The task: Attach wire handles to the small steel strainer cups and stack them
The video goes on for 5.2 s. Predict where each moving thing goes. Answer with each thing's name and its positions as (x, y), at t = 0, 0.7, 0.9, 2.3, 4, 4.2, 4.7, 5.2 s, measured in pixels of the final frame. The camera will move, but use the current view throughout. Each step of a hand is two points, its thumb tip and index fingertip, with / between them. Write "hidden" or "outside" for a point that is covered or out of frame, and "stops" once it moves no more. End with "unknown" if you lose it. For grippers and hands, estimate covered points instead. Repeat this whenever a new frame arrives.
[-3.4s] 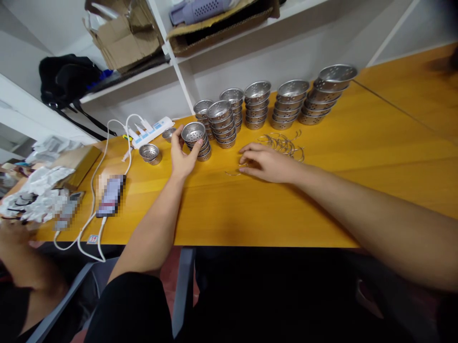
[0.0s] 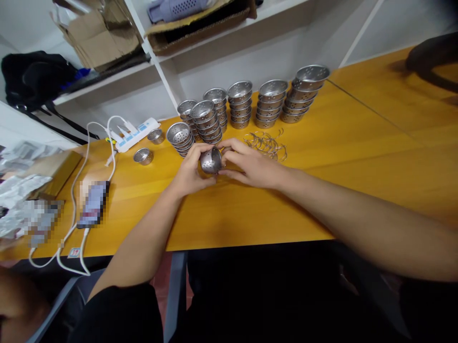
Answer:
small perforated steel strainer cup: (210, 161) (194, 157) (158, 133) hidden (178, 120) stops
small perforated steel strainer cup: (144, 156) (144, 156) (144, 156) (144, 156) (150, 153) (155, 155) (207, 164) (211, 166)
left hand: (213, 175)/(215, 149) (203, 171)/(190, 148) (181, 153)/(153, 129) unknown
right hand: (220, 174)/(224, 170) (231, 155)/(236, 151) (232, 161)/(236, 157) (229, 165)/(231, 162) (229, 166)/(231, 164) (229, 166)/(231, 163) (222, 171)/(213, 164) (221, 182)/(217, 176)

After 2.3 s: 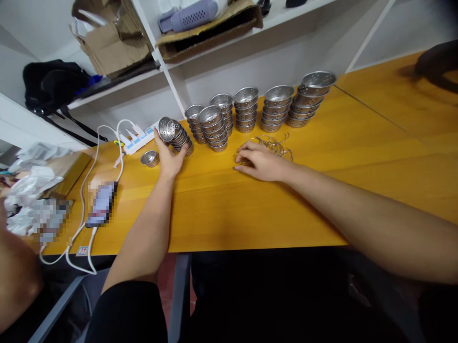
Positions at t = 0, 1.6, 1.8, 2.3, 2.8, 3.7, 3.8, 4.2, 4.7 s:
small perforated steel strainer cup: (150, 159) (158, 156) (162, 157) (215, 167) (218, 168) (218, 169) (217, 171) (217, 166) (225, 154)
right hand: (235, 168)/(236, 165) (234, 169)/(236, 167) (234, 169)/(236, 166) (228, 174)/(219, 166) (226, 184)/(222, 179) (226, 175)/(231, 171) (228, 168)/(233, 165) (237, 168)/(242, 163) (231, 166)/(227, 167)

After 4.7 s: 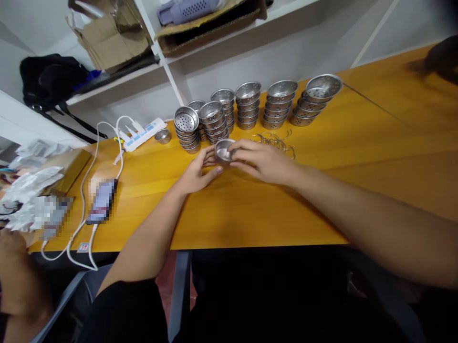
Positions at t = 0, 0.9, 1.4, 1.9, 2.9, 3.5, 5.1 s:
small perforated steel strainer cup: (225, 152) (282, 79) stops
small perforated steel strainer cup: (162, 136) (162, 136) (162, 136) (163, 140) (229, 157) (233, 158) (241, 121)
left hand: (222, 170)/(220, 151) (222, 174)/(221, 158) (156, 135)/(157, 142) (172, 145)/(164, 146) (235, 171)/(227, 143) (230, 171)/(237, 145) (237, 179)/(227, 144)
right hand: (232, 164)/(227, 164) (279, 92)/(279, 89) (286, 96)/(283, 86) (260, 145)/(259, 148) unknown

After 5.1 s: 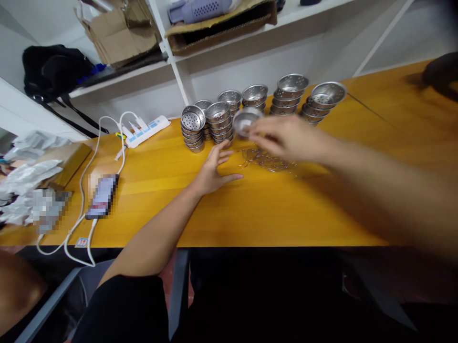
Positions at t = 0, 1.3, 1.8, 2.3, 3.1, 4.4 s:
small perforated steel strainer cup: (192, 119) (192, 119) (192, 119) (192, 119) (192, 119) (169, 97)
small perforated steel strainer cup: (248, 122) (256, 85) stops
left hand: (241, 178)/(232, 143) (239, 174)/(237, 156) (239, 175)/(238, 165) (242, 185)/(244, 170) (199, 138)/(174, 111) (184, 102)/(164, 89)
right hand: (251, 125)/(248, 130) (254, 89)/(248, 82) (260, 161)/(267, 146) (265, 151)/(262, 144) (266, 142)/(263, 141) (264, 146)/(262, 145)

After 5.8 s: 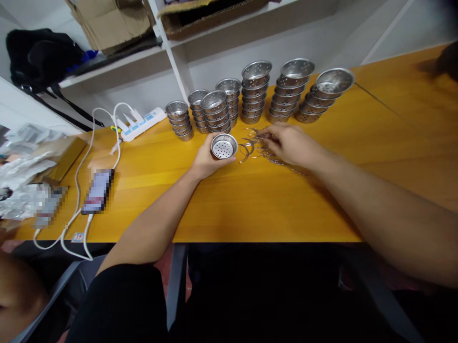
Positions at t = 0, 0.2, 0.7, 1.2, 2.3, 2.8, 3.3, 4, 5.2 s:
small perforated steel strainer cup: (224, 147) (219, 147) (225, 144) (235, 150) (235, 153) (236, 154) (235, 154) (233, 153) (162, 140)
curved wire handle: (260, 136) (262, 136) (256, 134) (247, 138) (240, 148) (243, 154) (242, 153) (233, 154) hidden
left hand: (235, 160)/(224, 136) (236, 159)/(222, 137) (235, 160)/(222, 131) (247, 167)/(234, 138) (248, 168)/(238, 145) (251, 173)/(242, 146) (249, 173)/(240, 144) (246, 169)/(235, 141) (170, 145)/(158, 133)
right hand: (260, 143)/(258, 142) (261, 140)/(263, 139) (256, 136)/(260, 138) (241, 142)/(242, 146) (237, 151)/(240, 153) (237, 162)/(248, 157) (238, 163)/(242, 153) (245, 165)/(230, 158) (255, 147)/(248, 143)

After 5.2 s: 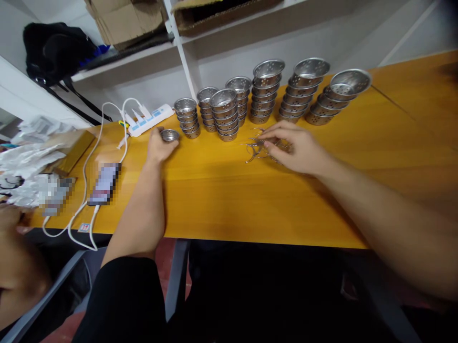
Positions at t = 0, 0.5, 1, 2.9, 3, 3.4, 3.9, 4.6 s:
small perforated steel strainer cup: (185, 107) (185, 107) (184, 108) (233, 147) (229, 147) stops

